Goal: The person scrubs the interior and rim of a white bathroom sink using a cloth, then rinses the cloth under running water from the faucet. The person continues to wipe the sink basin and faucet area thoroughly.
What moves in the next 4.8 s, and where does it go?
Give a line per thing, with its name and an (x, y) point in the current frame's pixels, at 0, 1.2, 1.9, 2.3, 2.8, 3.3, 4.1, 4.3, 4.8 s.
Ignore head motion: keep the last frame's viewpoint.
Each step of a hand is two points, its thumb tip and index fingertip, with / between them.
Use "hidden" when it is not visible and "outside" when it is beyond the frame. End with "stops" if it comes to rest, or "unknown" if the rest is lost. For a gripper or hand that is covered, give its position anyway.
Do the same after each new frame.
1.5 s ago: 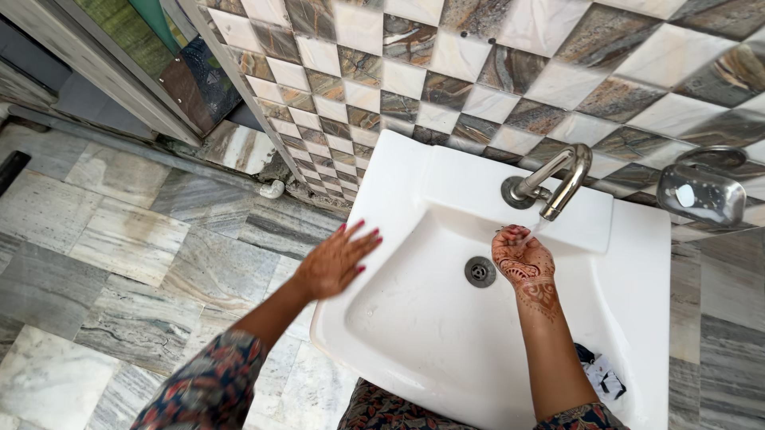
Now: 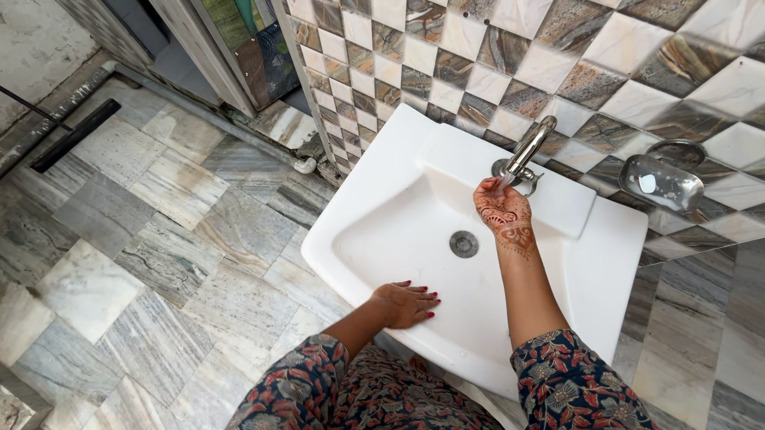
black and white cloth: (511, 333) (511, 333) (511, 333) (495, 322) (471, 322) (437, 306) (392, 284) (326, 237) (353, 195)
chrome faucet handle: (532, 180) (532, 180) (532, 180) (532, 180) (528, 176) (504, 168) (507, 175) stops
left hand: (433, 315)/(437, 298) (372, 311)/(373, 284) (368, 296)/(366, 271) (465, 357)/(464, 336) (524, 218)/(536, 189) (521, 185)/(518, 178) (358, 190)/(374, 170) (344, 175)/(357, 150) (340, 176)/(342, 150)
right hand: (502, 182)/(501, 176) (497, 204)/(496, 198) (396, 284)/(388, 289) (483, 339)/(483, 311) (441, 339)/(446, 321) (451, 345)/(451, 325) (389, 299)/(395, 292) (325, 257)/(329, 249) (359, 208)/(369, 207)

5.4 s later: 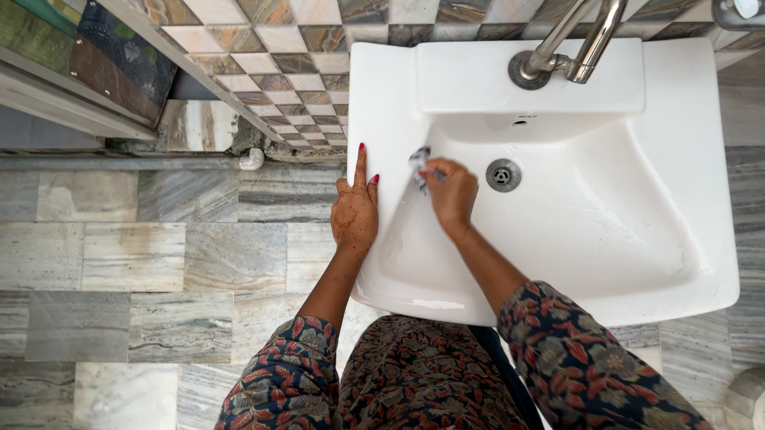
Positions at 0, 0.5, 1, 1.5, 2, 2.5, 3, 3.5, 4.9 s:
black and white cloth: (422, 168) (409, 194) (390, 213) (399, 223) (421, 206) (415, 215) (390, 257) (412, 246) (392, 274)
right hand: (421, 184)/(423, 177) (418, 193)/(418, 186) (398, 214)/(397, 208) (405, 215)/(406, 213) (422, 212)/(424, 208) (418, 218)/(419, 220) (399, 249)/(395, 246) (427, 248)/(418, 250) (416, 280)/(405, 277)

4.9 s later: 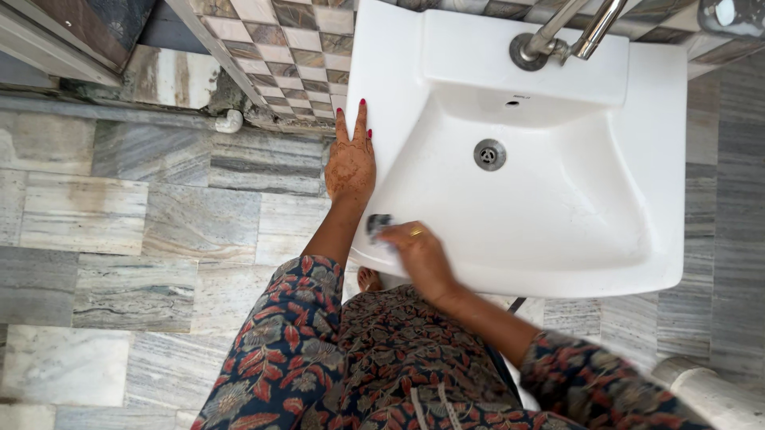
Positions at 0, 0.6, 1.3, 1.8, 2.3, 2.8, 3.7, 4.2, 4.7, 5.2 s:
black and white cloth: (380, 227) (440, 224) (524, 224) (487, 185) (440, 148) (437, 101) (440, 112) (434, 129) (535, 176) (552, 229)
left hand: (370, 135)/(364, 98) (371, 133)/(363, 99) (372, 130)/(363, 97) (367, 133)/(359, 99) (370, 134)/(360, 100) (368, 130)/(359, 95) (369, 129)/(360, 94) (368, 129)/(358, 92) (370, 124)/(359, 88) (390, 134)/(373, 99)
right hand: (396, 242)/(386, 238) (443, 241)/(431, 234) (511, 246)/(520, 227) (463, 211)/(477, 179) (428, 180)/(442, 152) (392, 136)/(422, 116) (420, 127)/(436, 101) (404, 152)/(414, 142) (493, 195)/(532, 170) (562, 246)/(558, 234)

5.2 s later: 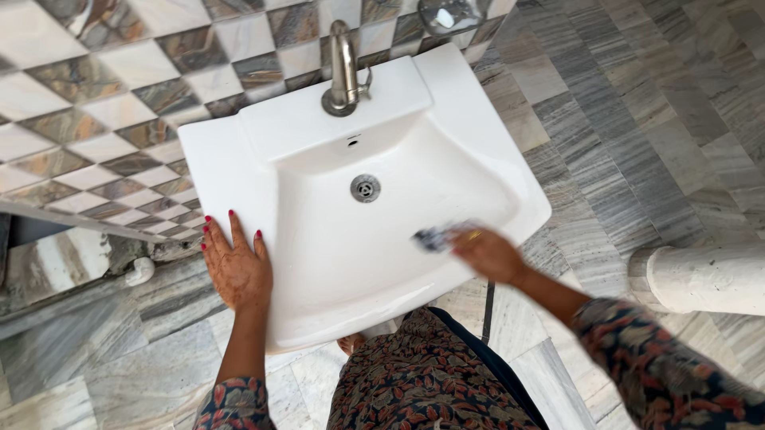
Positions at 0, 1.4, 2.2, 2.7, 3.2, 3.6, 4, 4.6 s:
black and white cloth: (438, 239) (472, 164) (476, 167) (470, 129) (452, 104) (421, 135) (433, 126) (403, 149)
left hand: (256, 233)/(228, 212) (475, 164)/(462, 159) (479, 168)/(467, 163) (469, 135)/(461, 127) (450, 112)/(450, 107) (422, 138)/(416, 137) (433, 124)/(427, 128) (397, 150)/(393, 152)
right hand: (449, 250)/(446, 240) (491, 124)/(485, 95) (478, 116)/(475, 80) (468, 105)/(457, 83) (468, 81)/(455, 61) (456, 91)/(451, 59) (455, 90)/(452, 59) (456, 83)/(452, 56)

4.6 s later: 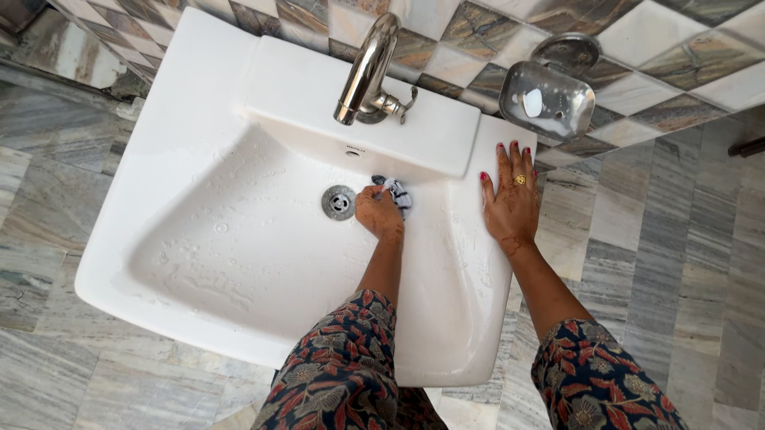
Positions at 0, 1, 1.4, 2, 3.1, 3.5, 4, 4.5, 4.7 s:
black and white cloth: (394, 193) (376, 170) (391, 168) (389, 176) (323, 144) (403, 137) (422, 137) (406, 149) (421, 138)
left hand: (388, 189)/(383, 189) (376, 170)/(368, 176) (393, 166)/(382, 172) (390, 176)/(381, 178) (337, 152)/(329, 151) (399, 148)/(405, 141) (430, 146)/(436, 134) (366, 147)/(362, 116) (366, 141)/(335, 89)
right hand: (484, 175)/(502, 144) (488, 172)/(503, 142) (481, 169)/(498, 141) (482, 168)/(499, 140) (485, 167)/(502, 136) (484, 169)/(501, 138) (487, 167)/(505, 137) (411, 164)/(417, 130) (432, 150)/(431, 123)

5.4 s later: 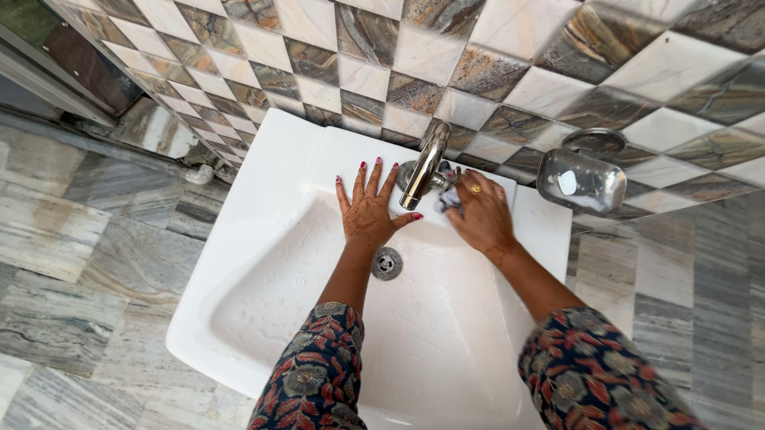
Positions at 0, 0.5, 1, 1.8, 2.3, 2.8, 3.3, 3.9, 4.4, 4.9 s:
black and white cloth: (451, 197) (459, 208) (463, 220) (517, 269) (478, 234) (526, 210) (470, 380) (434, 372) (400, 355) (506, 383)
left hand: (424, 221)/(397, 168) (425, 221)/(399, 167) (427, 220)/(400, 173) (423, 219)/(398, 163) (422, 218)/(384, 207) (419, 216)/(388, 158) (384, 230)/(371, 186) (290, 334)/(297, 301) (274, 330)/(278, 310) (273, 326)/(275, 308)
right hand: (451, 213)/(456, 183) (473, 217)/(456, 197) (480, 232)/(460, 209) (524, 290)/(526, 253) (489, 245)/(490, 216) (532, 220)/(540, 190) (460, 402)/(462, 366) (414, 392)/(414, 361) (368, 367)/(382, 342) (481, 406)/(484, 384)

